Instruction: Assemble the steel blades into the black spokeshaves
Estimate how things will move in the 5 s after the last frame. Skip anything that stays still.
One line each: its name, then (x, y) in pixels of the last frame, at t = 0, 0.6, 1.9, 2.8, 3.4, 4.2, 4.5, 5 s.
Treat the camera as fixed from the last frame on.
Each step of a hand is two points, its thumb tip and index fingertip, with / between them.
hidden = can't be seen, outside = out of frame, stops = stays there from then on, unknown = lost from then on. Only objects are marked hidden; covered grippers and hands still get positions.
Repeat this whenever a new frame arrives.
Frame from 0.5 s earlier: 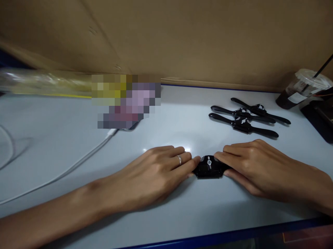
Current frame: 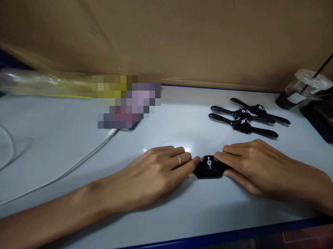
black spokeshave: (209, 167) (210, 170) (211, 168) (210, 168) (210, 168) (207, 165) (207, 164) (217, 145)
left hand: (190, 168)/(196, 164) (183, 162)/(203, 156) (184, 162)/(202, 156) (185, 163)/(201, 156) (185, 163)/(201, 156) (189, 169)/(202, 156) (188, 168)/(202, 157) (185, 152)/(201, 139)
right hand: (231, 168)/(222, 169) (216, 163)/(212, 164) (212, 162)/(218, 164) (210, 164)/(219, 167) (210, 164)/(219, 167) (227, 164)/(215, 162) (226, 165)/(216, 163) (234, 146)/(228, 143)

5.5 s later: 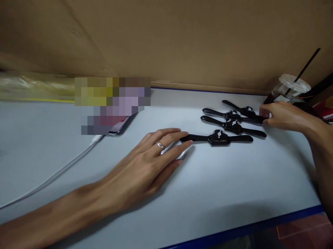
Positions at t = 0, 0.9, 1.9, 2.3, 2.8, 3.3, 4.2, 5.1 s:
black spokeshave: (219, 139) (222, 127) stops
black spokeshave: (248, 113) (232, 122) (219, 142) (209, 172) (202, 172) (196, 174) stops
silver thumbscrew: hidden hidden (219, 138) (213, 166) (206, 164) (199, 164) (198, 167) hidden
left hand: (176, 156)/(193, 145) (164, 168)/(193, 154) (184, 162)/(194, 142) (186, 173)/(196, 161) (184, 173)/(197, 161) (191, 181)/(196, 164) stops
right hand: (268, 120)/(264, 120) (251, 137)/(259, 136) (235, 147)/(239, 146) (215, 168)/(231, 170) (225, 166)/(217, 177) (210, 167)/(206, 176) (215, 162)/(205, 176) (216, 161)/(203, 170)

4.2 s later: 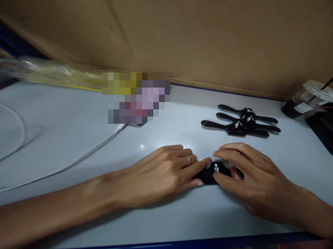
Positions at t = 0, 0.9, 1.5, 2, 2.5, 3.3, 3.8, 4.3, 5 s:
black spokeshave: (214, 174) (214, 174) (214, 174) (214, 174) (214, 174) (215, 175) (216, 177) (206, 133) (188, 117)
black blade clamp cap: hidden hidden hidden hidden (215, 171) (219, 152) (222, 137) stops
silver thumbscrew: (216, 167) hidden hidden (218, 170) (217, 167) (223, 149) (223, 144) (227, 143) (227, 143)
left hand: (204, 179)/(208, 163) (204, 179)/(209, 163) (203, 179)/(209, 163) (203, 179)/(207, 164) (203, 179)/(208, 164) (204, 176)/(191, 176) (203, 179)/(188, 179) (191, 142)/(184, 141) (177, 123)/(170, 123)
right hand: (231, 165)/(218, 177) (231, 164)/(216, 171) (232, 166)/(216, 170) (228, 171)/(222, 183) (217, 169)/(221, 171) (221, 149)/(222, 152) (228, 144)/(230, 152) (259, 113)/(257, 123) (264, 126)/(258, 121)

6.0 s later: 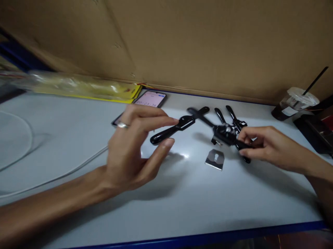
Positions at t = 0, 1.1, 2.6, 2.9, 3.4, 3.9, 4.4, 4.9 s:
black spokeshave: (225, 135) (212, 179) (211, 179) (211, 179) (211, 178) stops
silver thumbscrew: (228, 129) (215, 173) (214, 175) (213, 175) (214, 174) stops
left hand: (170, 136)/(176, 123) (197, 176)/(189, 175) (198, 181)/(181, 182) (198, 181)/(182, 182) (198, 181)/(182, 181) (198, 181)/(181, 183) (198, 180)/(182, 181) (199, 179)/(183, 181)
right hand: (241, 152)/(244, 151) (238, 141)/(246, 150) (243, 161)/(215, 140) (237, 167)/(214, 167) (234, 163)/(212, 155) (241, 163)/(212, 138) (212, 180)/(211, 183) (210, 177)/(208, 182)

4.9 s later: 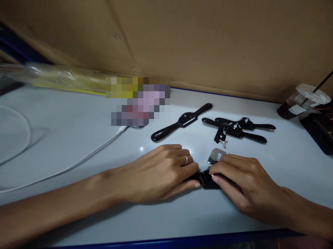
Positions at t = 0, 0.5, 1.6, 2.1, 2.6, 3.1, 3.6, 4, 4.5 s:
black spokeshave: (213, 178) (213, 178) (213, 178) (214, 180) (214, 179) (217, 177) (187, 120) (190, 125) (191, 122)
black spokeshave: (246, 124) (246, 124) (246, 124) (246, 124) (246, 124) (246, 124) (246, 124) (248, 125) (249, 117)
slotted steel blade: hidden hidden hidden (215, 174) (235, 150) (232, 157) stops
black blade clamp cap: hidden hidden (215, 176) (217, 164) (233, 139) (234, 145) stops
silver thumbscrew: (216, 172) (216, 171) (224, 173) (231, 165) (239, 156) (246, 148) stops
left hand: (202, 180)/(185, 180) (202, 180)/(185, 180) (202, 181)/(185, 180) (203, 180)/(185, 179) (200, 180)/(187, 178) (200, 178)/(183, 176) (173, 126)/(160, 129) (179, 131)/(168, 133) (176, 122)/(171, 123)
right hand: (214, 177)/(212, 182) (216, 172)/(211, 175) (214, 174)/(219, 180) (214, 165)/(221, 172) (233, 136)/(245, 147) (252, 120)/(258, 132) (260, 125)/(258, 125) (265, 133)/(261, 132) (265, 129)/(262, 128)

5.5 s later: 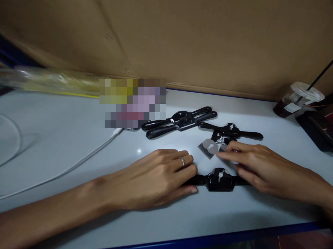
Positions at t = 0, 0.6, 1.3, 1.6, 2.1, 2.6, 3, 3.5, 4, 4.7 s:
left hand: (198, 181)/(186, 182) (194, 181)/(186, 184) (201, 189)/(186, 187) (201, 188)/(187, 187) stops
right hand: (237, 166)/(220, 166) (215, 177)/(232, 180) (217, 173)/(224, 182) (218, 174)/(223, 184) (229, 174)/(221, 183) (227, 175)/(223, 188) (229, 172)/(226, 187) (226, 175)/(223, 188) (229, 170)/(228, 185) (215, 179)/(209, 176)

